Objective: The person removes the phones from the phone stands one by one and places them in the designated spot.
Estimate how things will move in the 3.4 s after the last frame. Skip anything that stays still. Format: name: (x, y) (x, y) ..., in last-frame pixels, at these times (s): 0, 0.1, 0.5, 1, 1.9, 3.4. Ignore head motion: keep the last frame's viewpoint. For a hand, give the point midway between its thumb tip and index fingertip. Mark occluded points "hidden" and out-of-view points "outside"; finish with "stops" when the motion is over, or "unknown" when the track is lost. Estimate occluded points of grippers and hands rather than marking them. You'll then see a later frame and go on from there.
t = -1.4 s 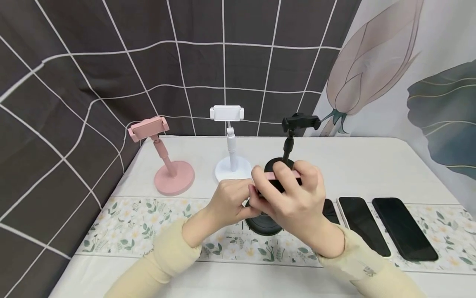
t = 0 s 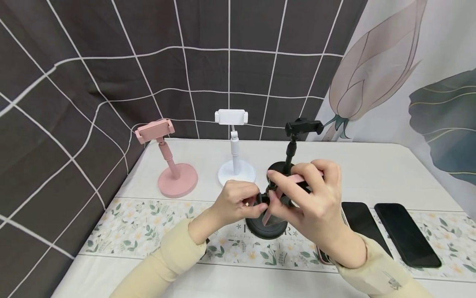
phone in pink case: (286, 195) (285, 196) (284, 199) (284, 199) (285, 207) (376, 176)
left hand: (261, 205) (261, 204) (263, 205) (265, 204) (266, 201) (297, 197)
right hand: (278, 180) (278, 181) (279, 188) (277, 190) (285, 193) (398, 147)

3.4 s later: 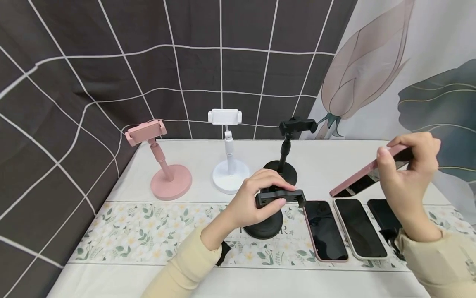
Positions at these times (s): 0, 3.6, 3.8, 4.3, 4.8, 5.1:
phone in pink case: (371, 173) (433, 231) (443, 231) stops
black phone stand with wide clamp: (269, 210) (270, 210) (269, 209) (269, 208) (274, 212) (295, 200)
left hand: (294, 196) (292, 198) (287, 198) (271, 189) (277, 190) (298, 178)
right hand: (391, 144) (394, 183) (367, 178) (305, 206) (287, 251) (282, 271)

